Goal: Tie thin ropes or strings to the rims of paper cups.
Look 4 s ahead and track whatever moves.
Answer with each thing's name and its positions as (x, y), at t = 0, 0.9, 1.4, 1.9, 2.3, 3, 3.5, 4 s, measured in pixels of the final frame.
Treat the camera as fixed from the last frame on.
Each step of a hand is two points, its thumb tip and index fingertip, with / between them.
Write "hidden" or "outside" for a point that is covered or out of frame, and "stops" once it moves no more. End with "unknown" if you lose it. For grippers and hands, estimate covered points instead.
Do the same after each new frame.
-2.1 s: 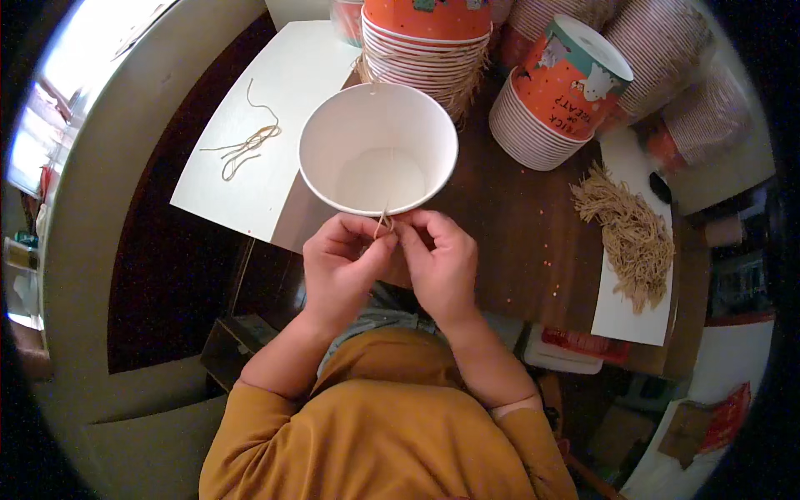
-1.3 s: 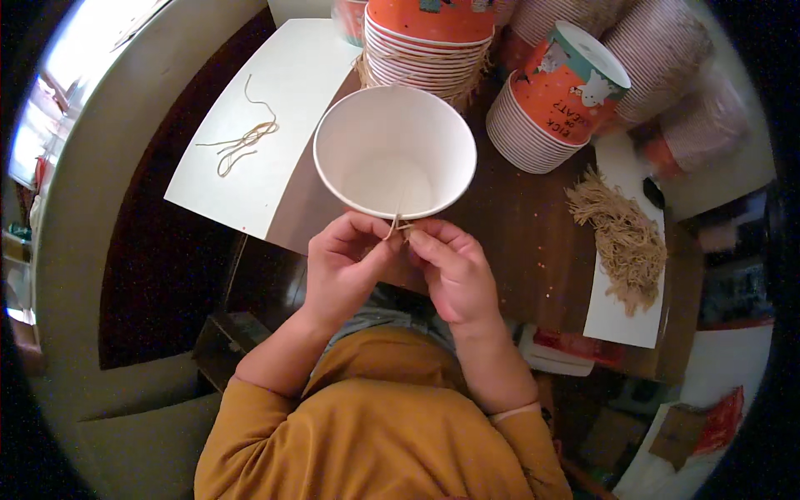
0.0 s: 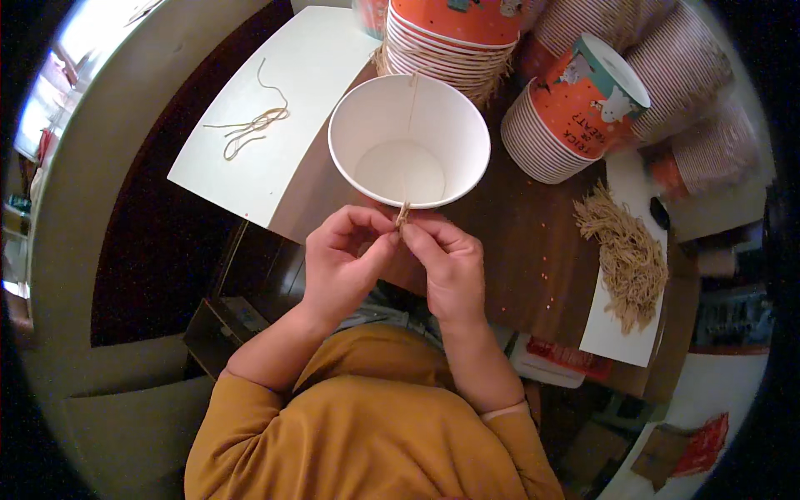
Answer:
orange Halloween paper cup: (409, 142) (410, 142) (410, 142) (411, 143) (411, 142) (415, 136) (416, 136) (424, 138)
thin jute string: (404, 212) (408, 211) (410, 211) (409, 215) (406, 216) (415, 202) (411, 193) (403, 199)
left hand: (393, 236)/(386, 225) (401, 237)/(397, 227) (406, 238)/(401, 228) (399, 240)/(398, 234) (393, 246)/(391, 240) (409, 229)/(401, 204) (401, 208)/(402, 207) (392, 201)/(394, 200)
right hand: (408, 225)/(397, 218) (423, 221)/(407, 217) (417, 225)/(415, 222) (415, 228)/(413, 224) (417, 220)/(403, 220) (422, 221)/(416, 213) (439, 210)/(430, 208) (457, 197)/(439, 208)

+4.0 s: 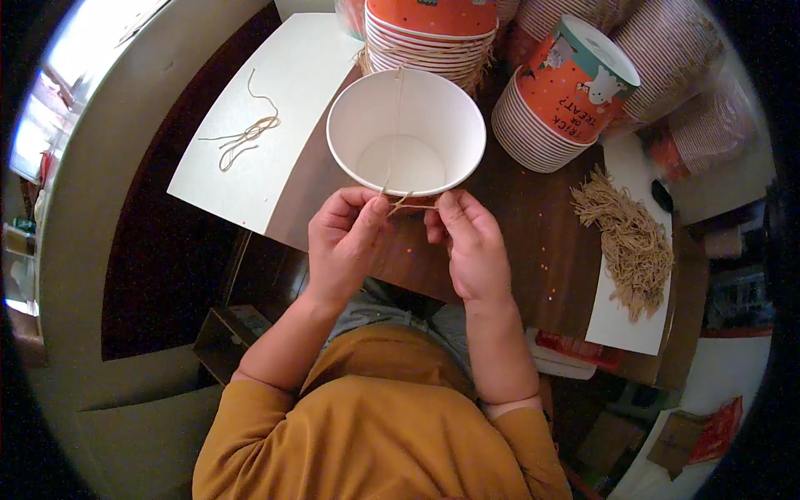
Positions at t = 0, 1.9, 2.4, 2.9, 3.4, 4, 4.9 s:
orange Halloween paper cup: (406, 135) (417, 140) (413, 156) (387, 162) (392, 148) outside outside
thin jute string: (390, 197) (386, 197) (372, 205) (374, 223) (340, 223) hidden hidden
left hand: (378, 200)/(381, 199) (373, 208)/(376, 202) (362, 227)/(364, 224) (377, 266)/(377, 264) (322, 289)/(331, 292) unknown
right hand: (443, 192)/(427, 204) (424, 214)/(407, 210) (396, 225)/(378, 225) (418, 217)/(409, 226) (460, 125)/(461, 110) unknown

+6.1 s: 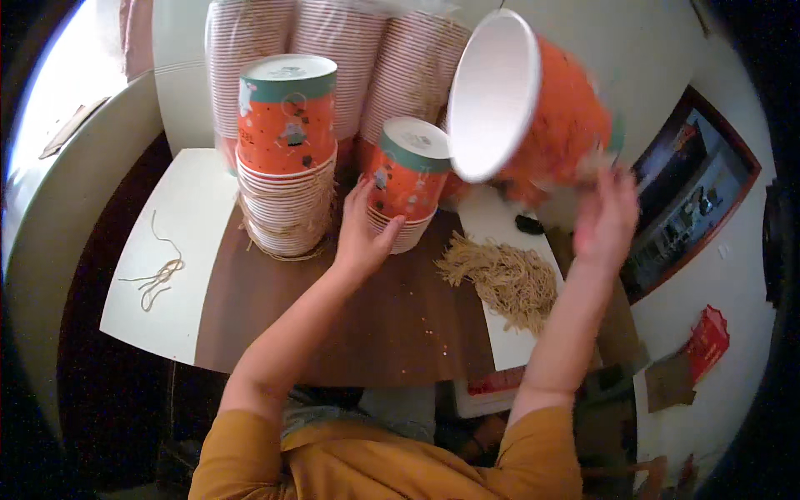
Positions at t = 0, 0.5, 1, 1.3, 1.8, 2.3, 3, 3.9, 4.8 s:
orange Halloween paper cup: (531, 106) (375, 288) (381, 308) (381, 308) (381, 308) (381, 308) (381, 308) (372, 325) (383, 330)
thin jute string: hidden hidden hidden hidden (540, 194) (464, 240) (389, 282) (374, 367) (363, 386)
left hand: (400, 225)/(372, 182) (324, 343)/(334, 328) (313, 362)/(320, 332) (306, 354)/(312, 327) (335, 295)/(346, 277) (434, 261)/(450, 263) (375, 289)/(373, 280) (326, 388)/(341, 375) (338, 400)/(349, 389)
right hand: (599, 168)/(596, 158) (450, 317)/(448, 309) (505, 247)/(508, 245) (506, 255)/(509, 252) (559, 165)/(555, 173) (497, 197)/(498, 211) (382, 298)/(361, 255) (384, 366)/(388, 360) (374, 383)/(376, 379)

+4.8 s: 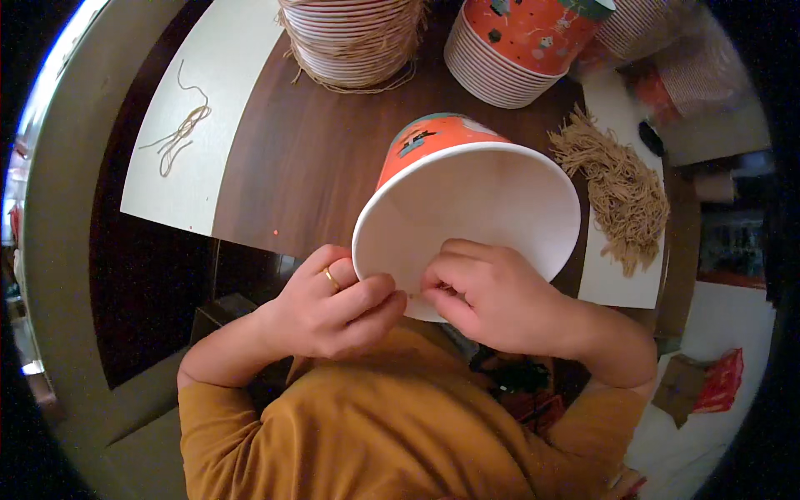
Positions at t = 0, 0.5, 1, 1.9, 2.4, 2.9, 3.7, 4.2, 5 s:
orange Halloween paper cup: (462, 215) (456, 222) (481, 202) (483, 165) (480, 168) (478, 171) (459, 220) stops
thin jute string: (416, 295) hidden hidden (466, 261) (462, 269) (465, 280) hidden hidden hidden
left hand: (378, 309)/(395, 302) (375, 319)/(398, 301) (387, 268)/(396, 260) (456, 232)/(462, 209) (449, 240)/(461, 212) (422, 219)/(420, 164) (363, 302)/(381, 293) (365, 295)/(384, 280) (362, 301)/(389, 296)
right hand: (433, 295)/(437, 289) (451, 335)/(452, 320) (458, 330)/(461, 298) (483, 260)/(484, 252) (480, 270)/(477, 260) (486, 281)/(480, 270) (439, 344)/(438, 312) (439, 349)/(438, 318) (438, 350)/(441, 328)

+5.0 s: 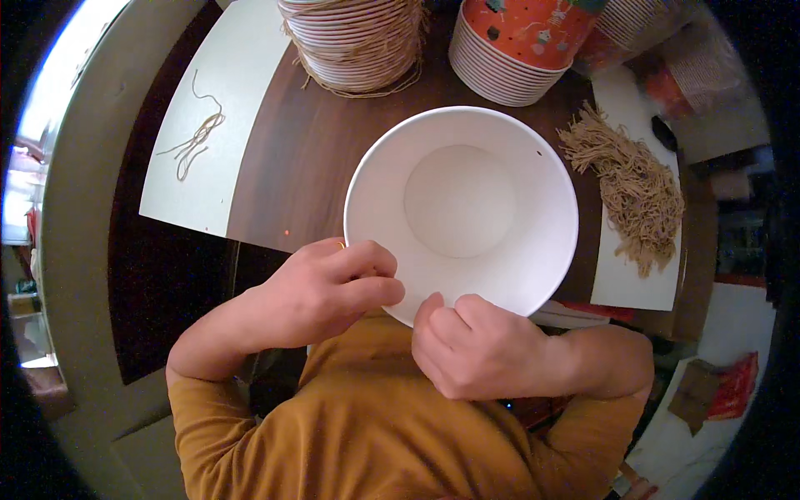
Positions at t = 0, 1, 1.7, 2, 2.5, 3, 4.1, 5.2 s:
orange Halloween paper cup: (461, 217) (457, 219) (466, 216) (481, 204) (472, 182) (477, 176) (474, 185) (470, 186)
thin jute string: hidden hidden hidden hidden (479, 281) (461, 290) (469, 218) (483, 203)
left hand: (367, 299)/(391, 294) (366, 305)/(388, 297) (373, 294)/(371, 278) (397, 271)/(388, 253) (462, 244)/(460, 230) (417, 228)/(430, 195) (435, 244)/(423, 220) (444, 243)/(435, 227)
right hand: (441, 349)/(444, 327) (441, 349)/(445, 330) (443, 346)/(449, 327) (455, 331)/(452, 306) (496, 277)/(491, 268) (483, 286)/(479, 276) (468, 214)/(474, 216) (462, 220)/(466, 222)

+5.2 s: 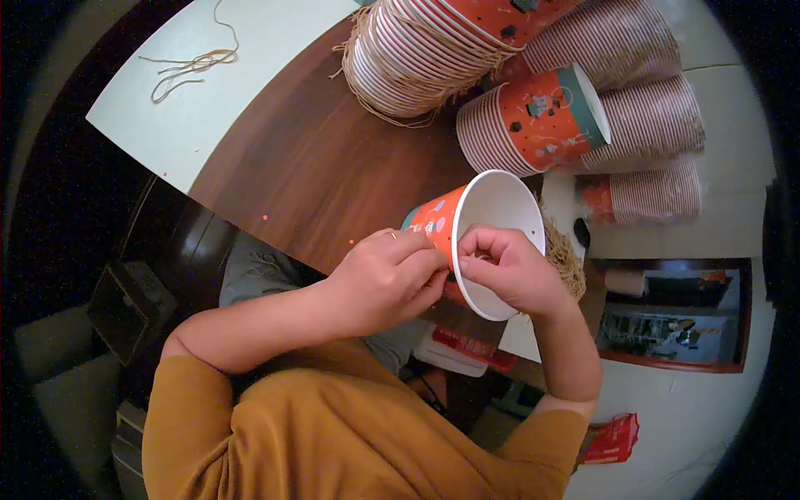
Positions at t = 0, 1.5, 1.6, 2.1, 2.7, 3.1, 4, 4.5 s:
orange Halloween paper cup: (479, 241) (502, 207) (502, 209) (499, 236) (492, 239) (484, 231) stops
thin jute string: (480, 256) (448, 259) (450, 255) (443, 301) (425, 292) (428, 293) (429, 304) (433, 291)
left hand: (437, 278)/(441, 264) (442, 261)/(448, 255) (445, 260)/(451, 254) (424, 296)/(439, 287) (383, 331)/(409, 326) (388, 290)/(397, 249) (346, 299)/(352, 273) (413, 283)/(410, 279)
right hand: (456, 263)/(454, 265) (478, 265)/(496, 245) (476, 268)/(494, 249) (426, 330)/(441, 321) (411, 340)/(446, 328) (445, 314)/(474, 311) (449, 287)/(464, 279) (452, 288)/(469, 269)

